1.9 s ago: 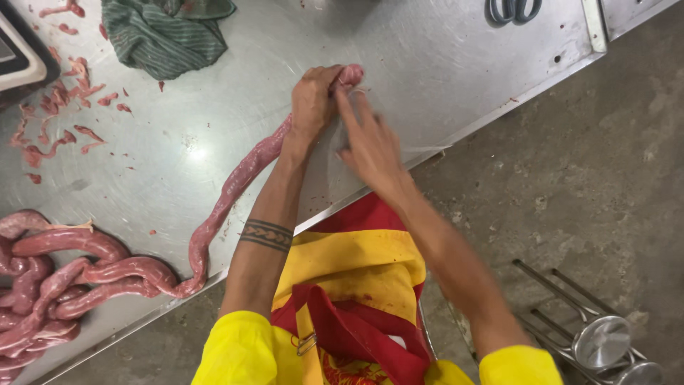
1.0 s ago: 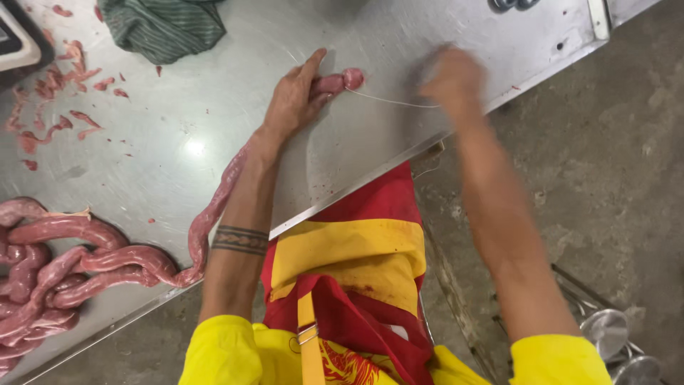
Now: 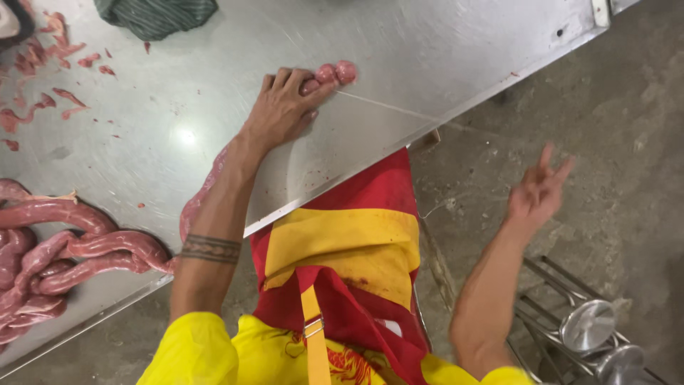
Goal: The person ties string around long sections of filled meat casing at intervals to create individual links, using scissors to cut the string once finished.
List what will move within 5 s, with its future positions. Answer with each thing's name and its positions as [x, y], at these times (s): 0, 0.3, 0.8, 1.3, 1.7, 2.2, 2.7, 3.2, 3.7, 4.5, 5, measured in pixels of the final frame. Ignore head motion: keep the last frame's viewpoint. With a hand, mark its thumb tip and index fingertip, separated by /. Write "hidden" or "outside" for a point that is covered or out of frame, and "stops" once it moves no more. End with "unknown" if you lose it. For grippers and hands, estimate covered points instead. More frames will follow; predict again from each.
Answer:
long filled sausage casing: [219, 167] [229, 168] [221, 182] [221, 191] [216, 194] [216, 188] [212, 201] [208, 205] [198, 220] [220, 194] [213, 183]
thin white string: [417, 114] [409, 141] [395, 187] [372, 108] [381, 166] [387, 156] [388, 115] [375, 185] [415, 173] [365, 161] [411, 96]
left hand: [313, 113]/[331, 91] [312, 104]/[303, 63] [301, 103]/[310, 86] [292, 126]/[274, 83] [287, 111]/[278, 99] [294, 129]/[302, 123] [283, 141]/[264, 97] [259, 125]/[252, 118] [285, 157]/[293, 148] [288, 126]/[293, 100] [276, 134]/[261, 87]
right hand: [535, 177]/[554, 162] [351, 92]/[347, 61] [493, 262]/[487, 243] [396, 76]/[409, 41] [457, 242]/[443, 226] [468, 239]/[456, 235] [430, 95]/[445, 69] [463, 256]/[453, 240] [516, 228]/[509, 222] [405, 155]/[423, 121] [540, 73]/[548, 48]

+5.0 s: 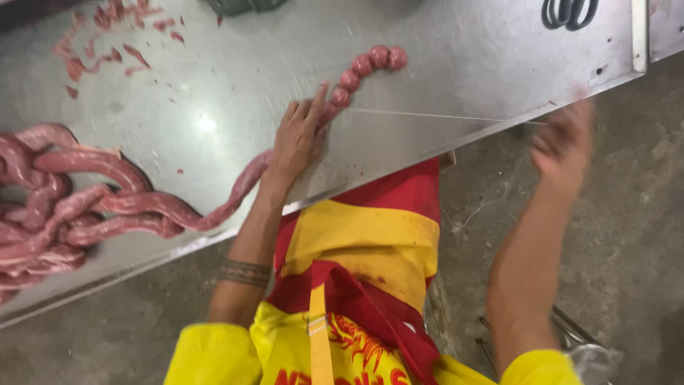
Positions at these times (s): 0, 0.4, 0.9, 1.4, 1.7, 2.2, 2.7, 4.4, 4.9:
long filled sausage casing: [259, 165] [259, 180] [266, 180] [282, 169] [274, 171] [286, 167] [267, 168] [280, 160] [271, 163]
thin white string: [447, 117] [397, 156] [454, 199] [389, 128] [397, 179] [413, 164] [398, 158] [373, 138] [424, 215]
left hand: [324, 129]/[325, 82] [318, 122]/[309, 103] [338, 145]/[342, 140] [339, 139]/[332, 134] [326, 142]/[327, 135] [332, 137]/[334, 130] [319, 138]/[341, 112] [325, 125]/[344, 111] [324, 129]/[338, 119]
right hand: [574, 112]/[581, 91] [343, 202]/[334, 150] [530, 270]/[523, 247] [409, 86]/[412, 84] [463, 240]/[453, 208] [500, 157]/[505, 148] [403, 112]/[432, 67] [411, 161]/[414, 152] [536, 287]/[531, 281]

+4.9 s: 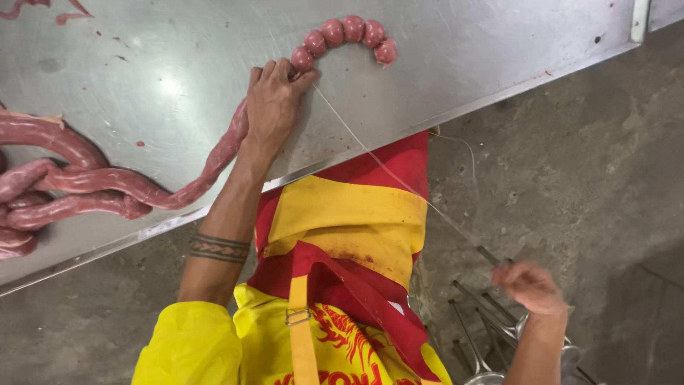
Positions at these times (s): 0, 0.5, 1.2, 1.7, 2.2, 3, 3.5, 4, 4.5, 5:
long filled sausage casing: [237, 128] [224, 145] [212, 157] [219, 164] [202, 162] [199, 190] [219, 190] [219, 190] [219, 190] [253, 172]
thin white string: [406, 186] [374, 100] [398, 198] [414, 119] [342, 187] [377, 199] [358, 187] stops
left hand: [299, 89]/[315, 78] [290, 72]/[271, 40] [314, 81]/[308, 58] [271, 86]/[290, 93] [304, 112]/[294, 90] [299, 111]/[296, 99] outside unknown
right hand: [508, 255]/[504, 249] [424, 48]/[442, 19] [475, 274]/[465, 272] [327, 81]/[322, 70] [465, 264]/[453, 248] [482, 224]/[477, 222] [474, 190]/[471, 186] [449, 151]/[447, 141] [244, 195]/[240, 191] [266, 151]/[266, 153]

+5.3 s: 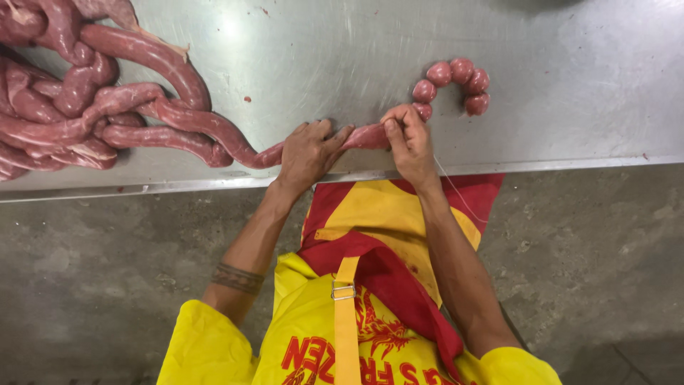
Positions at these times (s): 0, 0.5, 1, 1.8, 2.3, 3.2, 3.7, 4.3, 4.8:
long filled sausage casing: [361, 137] [345, 138] [333, 138] [435, 72] [434, 63] [382, 82] [428, 75] [426, 74] [420, 86]
thin white string: [455, 188] [455, 188] [455, 188] [455, 188] [455, 188] [455, 188] [483, 186] [501, 185] [553, 158]
left hand: [345, 149]/[352, 127] outside unknown
right hand: [385, 124]/[384, 125] [431, 58]/[441, 33] [471, 73]/[471, 65] [591, 85]/[610, 68] [594, 93]/[612, 81] [300, 118]/[300, 73] [511, 78]/[544, 53] [529, 282]/[531, 269] [640, 171]/[643, 159]

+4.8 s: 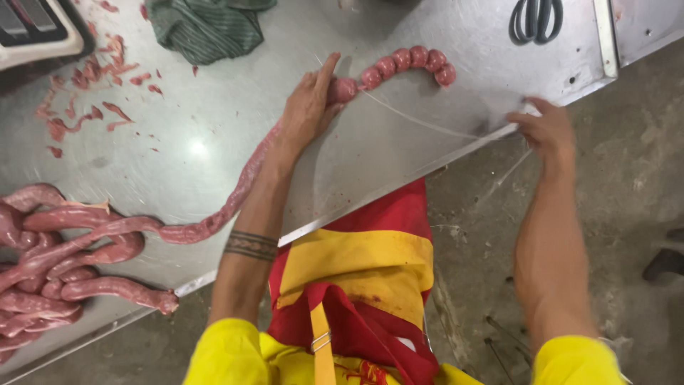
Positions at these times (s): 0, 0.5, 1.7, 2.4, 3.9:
long filled sausage casing: [273, 137] [272, 142] [298, 104] [289, 129] [273, 137]
thin white string: [444, 129] [392, 168] [395, 202] [380, 124] [411, 135]
left hand: [342, 109]/[347, 62] [335, 95]/[330, 82] [304, 105]/[298, 86] [293, 140]/[279, 100] [276, 158]/[275, 120]
right hand: [528, 104]/[529, 89] [459, 263]/[448, 246] [486, 304]/[477, 295] [411, 92]/[421, 78] [544, 141]/[543, 131]

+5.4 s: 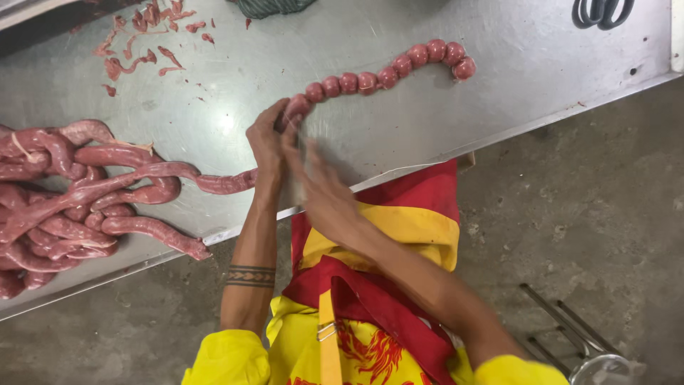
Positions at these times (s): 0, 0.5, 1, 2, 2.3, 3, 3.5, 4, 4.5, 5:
long filled sausage casing: [297, 107] [302, 109] [288, 125] [289, 106] [300, 62] [327, 108] [299, 86] [309, 114] [299, 91] [329, 88]
thin white string: [401, 169] [429, 208] [417, 197] [386, 172] [409, 167] [413, 183] [415, 193] [421, 200] [428, 207] [422, 210]
left hand: [300, 113]/[287, 93] [308, 116]/[303, 114] [287, 137]/[261, 101] [298, 118]/[291, 115] [292, 77]/[293, 76] [319, 122]/[319, 118] [289, 104]/[289, 105] [288, 111]/[284, 91] [299, 103]/[299, 79] [311, 112]/[311, 92]
right hand: [314, 199]/[302, 156] [539, 278]/[537, 277] [336, 84]/[343, 85] [450, 56]/[475, 25] [493, 213]/[500, 203] [382, 77]/[383, 65] [536, 320]/[527, 316] [484, 68]/[513, 48] [519, 301]/[518, 274] [569, 189]/[566, 183]

